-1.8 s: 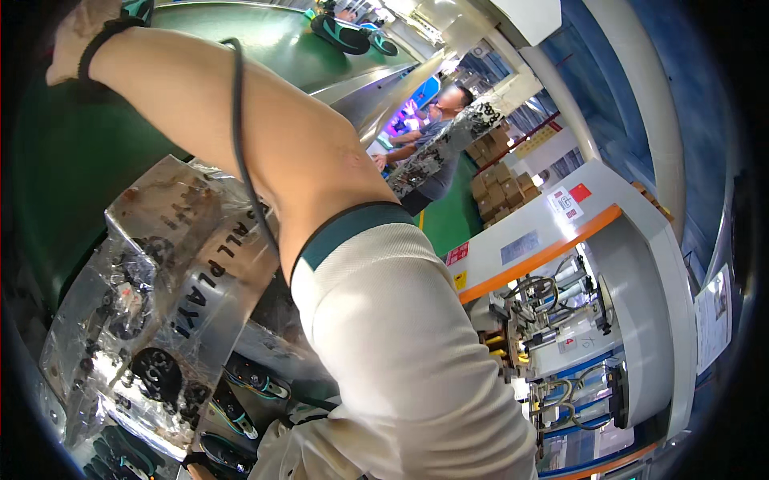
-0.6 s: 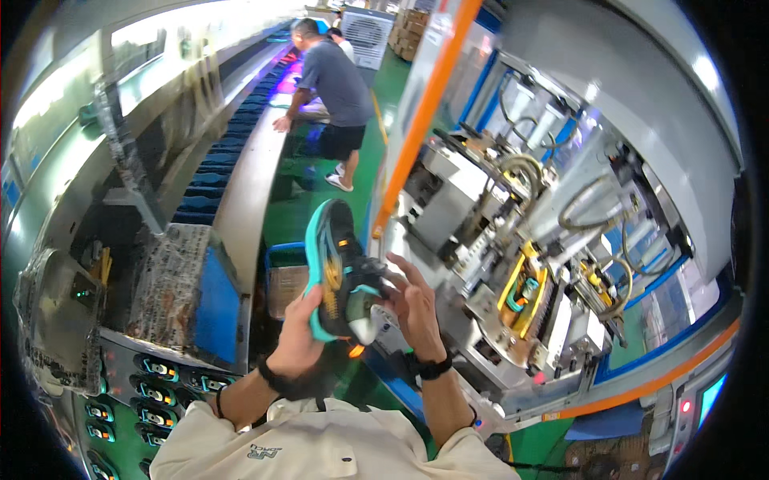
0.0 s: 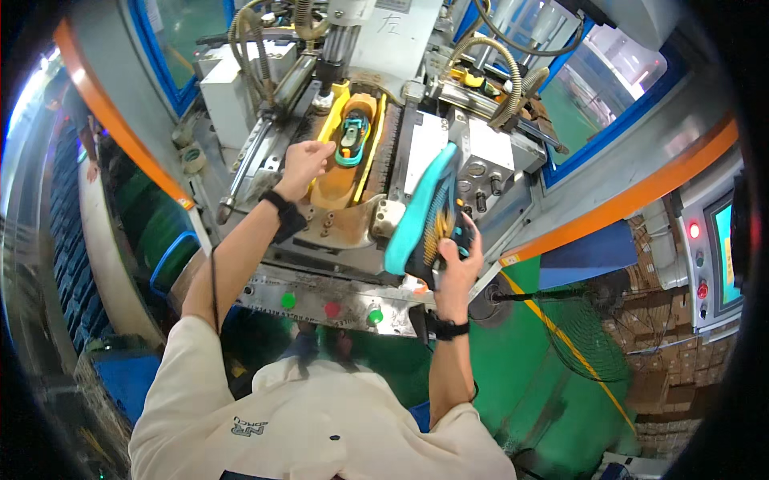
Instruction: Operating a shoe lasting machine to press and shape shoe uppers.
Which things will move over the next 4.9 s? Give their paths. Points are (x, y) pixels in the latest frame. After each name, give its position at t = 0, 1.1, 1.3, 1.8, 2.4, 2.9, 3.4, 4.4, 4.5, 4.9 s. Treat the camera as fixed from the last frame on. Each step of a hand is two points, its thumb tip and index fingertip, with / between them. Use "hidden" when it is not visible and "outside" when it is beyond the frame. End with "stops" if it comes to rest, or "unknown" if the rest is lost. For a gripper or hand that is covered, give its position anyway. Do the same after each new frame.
black sneaker with teal and yellow sole: (430, 216) (355, 138) (355, 134) (355, 134) (355, 134) (355, 134) (355, 134) hidden hidden hidden
black sneaker with teal and yellow sole: (353, 134) (170, 268) (171, 326) (206, 434) outside outside outside outside outside hidden
left hand: (332, 147)/(329, 152) (161, 312)/(163, 306) (179, 359)/(181, 353) (219, 442)/(223, 437) outside outside outside outside outside outside
right hand: (443, 240)/(459, 217) (354, 125)/(369, 120) (315, 169)/(317, 164) (271, 275)/(269, 270) (232, 301)/(235, 297) (280, 271)/(285, 270) (247, 261)/(249, 257) unknown

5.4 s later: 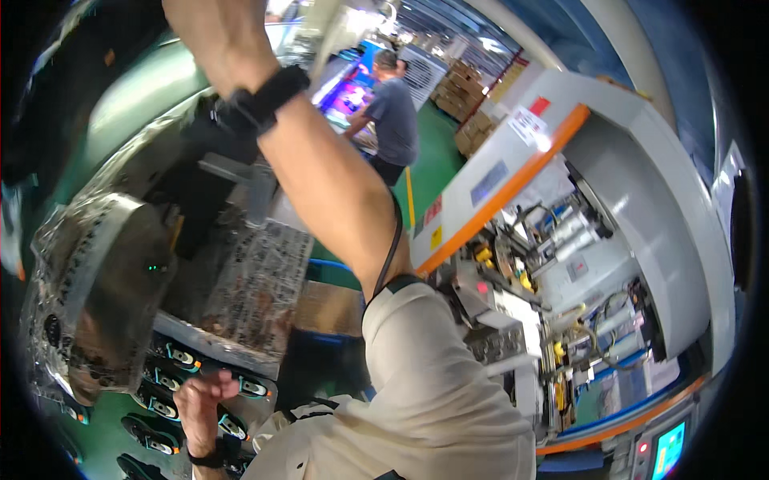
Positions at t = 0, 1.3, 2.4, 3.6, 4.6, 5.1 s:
black sneaker with teal and yellow sole: (72, 84) (560, 425) (546, 360) (546, 360) hidden hidden
black sneaker with teal and yellow sole: hidden (526, 361) (448, 346) (441, 370) (162, 470) hidden
left hand: (188, 388)/(218, 382) (525, 368)/(518, 361) (444, 357)/(438, 355) (433, 385)/(430, 383) (173, 466)/(177, 470) (174, 449)/(166, 450)
right hand: outside (553, 441)/(559, 440) (507, 375)/(513, 371) (566, 344)/(570, 344) (529, 275)/(530, 267) unknown

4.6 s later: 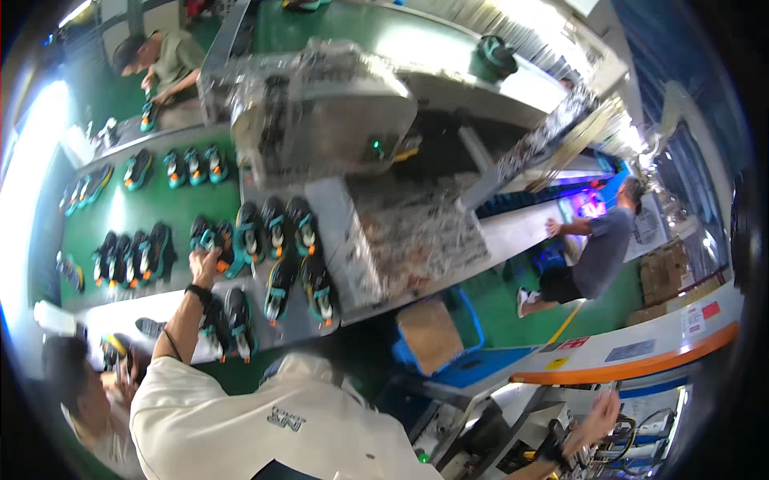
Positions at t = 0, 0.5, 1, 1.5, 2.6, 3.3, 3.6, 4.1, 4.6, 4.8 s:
black sneaker with teal and yellow sole: hidden outside outside (473, 15) outside outside outside outside stops
black sneaker with teal and yellow sole: hidden hidden hidden outside outside outside (513, 421) (473, 410) (477, 422) (471, 428)
left hand: (219, 251)/(215, 257) (226, 260)/(220, 254) (223, 270)/(218, 265) (262, 272)/(268, 271) outside (519, 473)/(514, 473) (509, 410)/(507, 401) (465, 398)/(462, 396) (467, 407)/(463, 407) (461, 413)/(457, 413)
right hand: (607, 398)/(613, 393) outside unknown

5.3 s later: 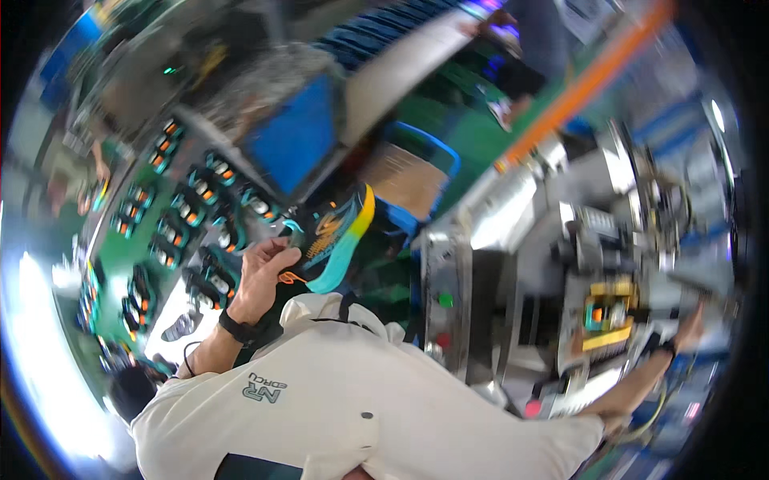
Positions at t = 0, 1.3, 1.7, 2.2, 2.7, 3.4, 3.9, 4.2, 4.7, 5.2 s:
black sneaker with teal and yellow sole: (328, 240) (143, 175) hidden hidden hidden hidden hidden hidden hidden hidden
black sneaker with teal and yellow sole: hidden (97, 52) (105, 10) (380, 122) (555, 407) (589, 398) (583, 312) (585, 314) (585, 314) hidden
black sneaker with teal and yellow sole: hidden hidden hidden (585, 317) (585, 317) (584, 316) (471, 202) (381, 223) (232, 255) (166, 230)
left hand: (297, 254)/(298, 249) (157, 178)/(149, 177) (156, 161)/(176, 170) (333, 111)/(371, 120) (574, 327)/(570, 318) (585, 304)/(578, 308) (434, 188)/(433, 190) (345, 241)/(348, 227) (218, 270)/(226, 272) (172, 229)/(172, 237)
right hand: (680, 299)/(688, 305) (108, 42)/(92, 52) unknown

